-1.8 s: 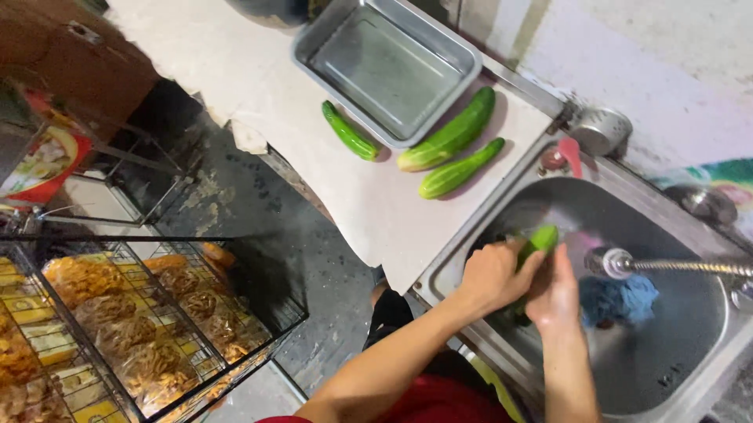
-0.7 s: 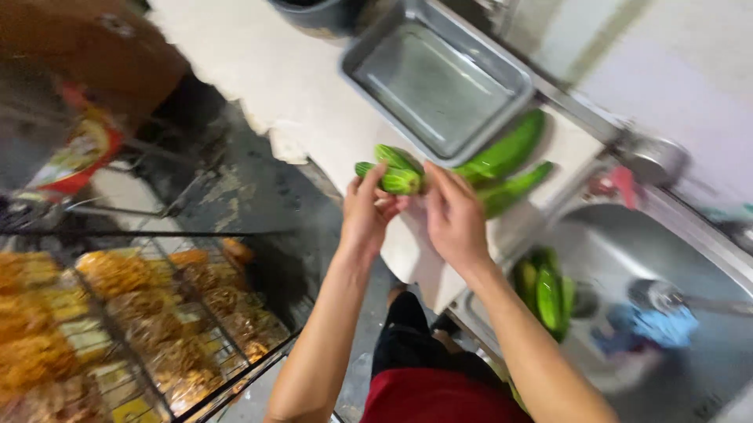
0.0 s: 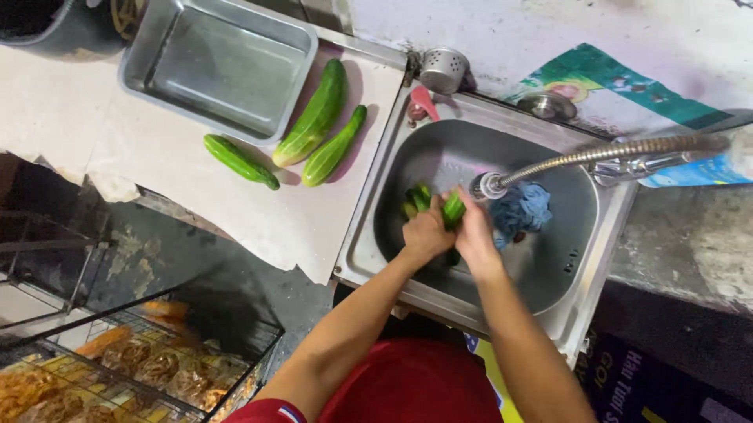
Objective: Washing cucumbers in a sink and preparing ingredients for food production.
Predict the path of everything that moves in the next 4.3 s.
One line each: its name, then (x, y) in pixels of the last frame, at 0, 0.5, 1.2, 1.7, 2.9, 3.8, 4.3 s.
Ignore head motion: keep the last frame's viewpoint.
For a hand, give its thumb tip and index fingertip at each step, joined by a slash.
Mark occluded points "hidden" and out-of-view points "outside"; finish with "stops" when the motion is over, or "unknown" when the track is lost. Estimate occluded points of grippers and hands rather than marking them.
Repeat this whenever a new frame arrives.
small green cucumber: (453, 209) (453, 197) (416, 166) (200, 163) (223, 142) stops
slim green cucumber: hidden hidden (467, 215) (487, 188) (475, 186) (475, 204) (485, 202)
left hand: (457, 233)/(440, 202) (450, 217)/(434, 168) (438, 180)/(415, 169) (211, 157)/(198, 162) (486, 188)/(496, 196) (474, 200)/(465, 205) (479, 199)/(470, 206)
right hand: (462, 190)/(456, 189) (482, 176)/(458, 175) (477, 188)/(481, 181) (493, 180)/(485, 181) (492, 209)/(480, 206) (485, 166)/(481, 175) (491, 160)/(491, 167)

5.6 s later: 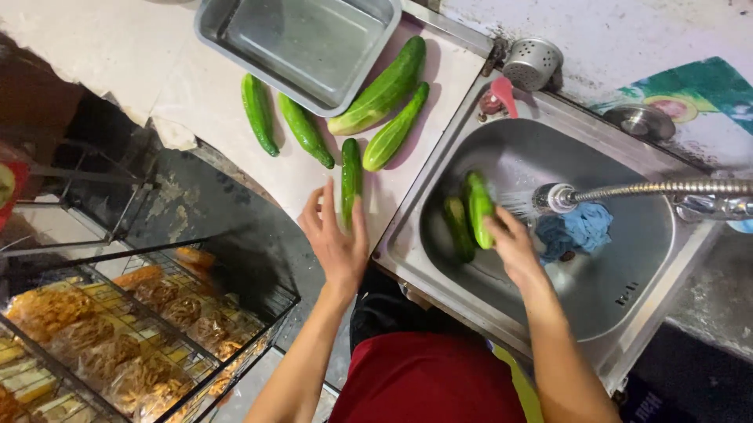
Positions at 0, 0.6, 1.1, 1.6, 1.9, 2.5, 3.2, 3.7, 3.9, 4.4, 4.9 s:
small green cucumber: (479, 210) (514, 225) (511, 221) (516, 195) (514, 217) (520, 188) (502, 232) (348, 199) (264, 173) (292, 173) (292, 173)
small green cucumber: hidden hidden hidden hidden hidden hidden hidden (474, 210) (471, 206) (512, 199) (503, 204)
left hand: (367, 205)/(338, 181) (529, 181)/(522, 187) (517, 170)/(517, 193) (498, 201)/(499, 218) (494, 212)/(499, 243) (520, 200)/(521, 199) (511, 232)/(494, 233) (360, 205)/(344, 187) (281, 180)/(260, 168) (236, 167)/(215, 158) (518, 210)/(514, 212)
right hand: (487, 220)/(489, 207) (539, 220)/(517, 230) (530, 221)/(514, 230) (501, 202)/(501, 201) (535, 176)/(527, 191) (506, 232)/(528, 209) (514, 206)/(511, 205) (478, 226)/(487, 221) (467, 225)/(484, 214) (522, 206)/(513, 217) (523, 226)/(511, 221)

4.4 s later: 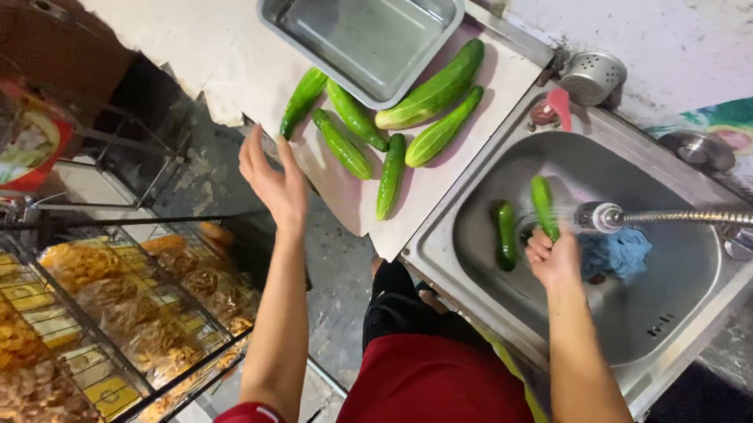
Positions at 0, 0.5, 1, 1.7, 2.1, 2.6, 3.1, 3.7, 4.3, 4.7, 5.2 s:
small green cucumber: (544, 208) (535, 213) (576, 252) (527, 244) (554, 221) (544, 250) (526, 229) (337, 139) (350, 137) stops
pale-tipped cucumber: (505, 235) (505, 235) (505, 235) (505, 235) (505, 235) (505, 235) (505, 235) (512, 234) (562, 202) (578, 200) (576, 222)
left hand: (286, 148)/(267, 136) (553, 219)/(546, 221) (552, 230)/(543, 254) (533, 216)/(533, 244) (542, 207)/(557, 220) (545, 239)/(545, 252) (535, 242)/(503, 249) (359, 168)/(340, 149) (548, 208)/(527, 191) (558, 211)/(549, 203) (548, 177)/(557, 202)
right hand: (555, 216)/(544, 227) (555, 236)/(542, 230) (568, 237)/(570, 238) (563, 201)/(559, 200) (533, 246)/(549, 220) (581, 233)/(581, 227) (550, 192)/(551, 198) (504, 242)/(521, 218) (559, 222)/(542, 211) (547, 240)/(556, 224) (558, 241)/(542, 244)

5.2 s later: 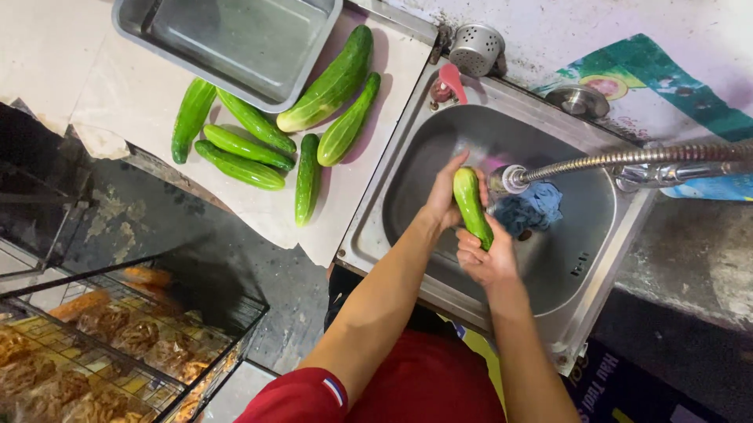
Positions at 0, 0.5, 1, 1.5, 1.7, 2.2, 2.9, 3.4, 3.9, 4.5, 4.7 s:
pale-tipped cucumber: (472, 207) (473, 192) (458, 203) (471, 204) (460, 178) (473, 207) (493, 212) (474, 189) (485, 181) (464, 241) (464, 251)
left hand: (466, 153)/(479, 177) (481, 187)/(469, 177) (458, 179)/(463, 207) (458, 185)/(464, 223) (443, 183)/(460, 204) (452, 194)/(463, 219) (474, 188)/(480, 198) (473, 189)/(458, 209) (476, 185)/(489, 193) (465, 224)/(457, 237) (473, 239)/(468, 233)
right hand: (487, 213)/(473, 219) (486, 209)/(481, 206) (474, 186)/(483, 182) (486, 157)/(475, 170) (461, 176)/(473, 164) (503, 158)/(489, 170) (494, 208)/(492, 196) (476, 154)/(467, 167) (548, 200)/(548, 194) (624, 203)/(660, 178) (562, 221)/(584, 207)

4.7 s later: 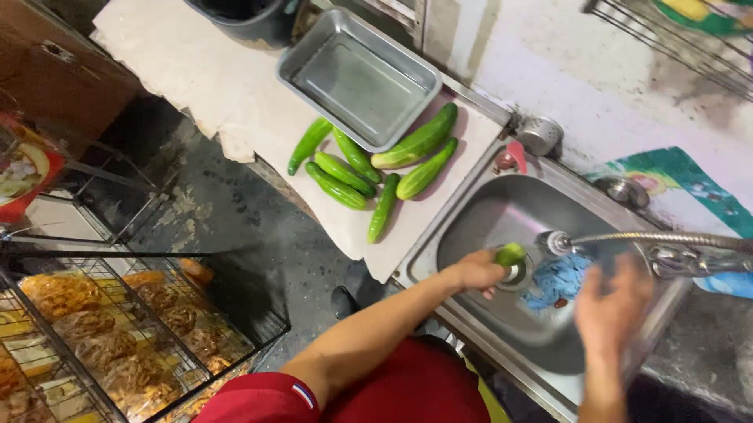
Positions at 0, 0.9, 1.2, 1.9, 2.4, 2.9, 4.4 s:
small green cucumber: (308, 145) (311, 120) (324, 116) (306, 199) (326, 183) (291, 169) (296, 190)
small green cucumber: (355, 155) (355, 155) (355, 155) (355, 155) (342, 136) (327, 114) (363, 184)
slim green cucumber: (382, 208) (382, 208) (382, 208) (360, 176) (344, 153) (300, 159) (310, 178)
small green cucumber: (335, 187) (335, 187) (335, 187) (335, 187) (352, 197) hidden hidden
small green cucumber: (344, 174) (344, 174) (344, 174) (344, 174) (334, 166) hidden (326, 156)
pale-tipped cucumber: (508, 256) (471, 236) (379, 185) (347, 141) (354, 148) (314, 153) (335, 169)
left hand: (507, 270)/(501, 267) (316, 127)/(305, 115) (321, 126)/(311, 119) (314, 188)/(319, 186) (336, 181)/(346, 183) (302, 166)/(326, 156) (289, 175)/(325, 162)
right hand: (590, 268)/(611, 259) (445, 247)/(469, 245) (362, 197)/(387, 189) (341, 165)/(355, 144) (340, 172)/(359, 153) (302, 184)/(319, 118) (356, 119)/(415, 119)

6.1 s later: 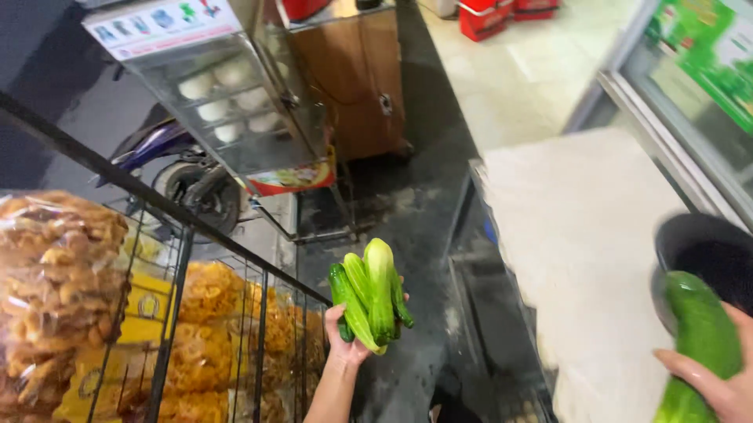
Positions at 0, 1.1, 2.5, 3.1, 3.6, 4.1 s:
large thick cucumber: (702, 347) (496, 47) outside outside outside outside
small green cucumber: (342, 320) (354, 22) outside outside outside outside
small green cucumber: (399, 300) (391, 6) hidden hidden hidden hidden
slim green cucumber: (354, 308) outside outside outside stops
small green cucumber: (358, 277) outside outside outside stops
pale-tipped cucumber: (380, 289) (381, 0) outside outside outside hidden
left hand: (341, 303)/(378, 267) outside outside outside outside outside
right hand: (677, 349)/(719, 309) (486, 53)/(505, 33) outside outside outside outside

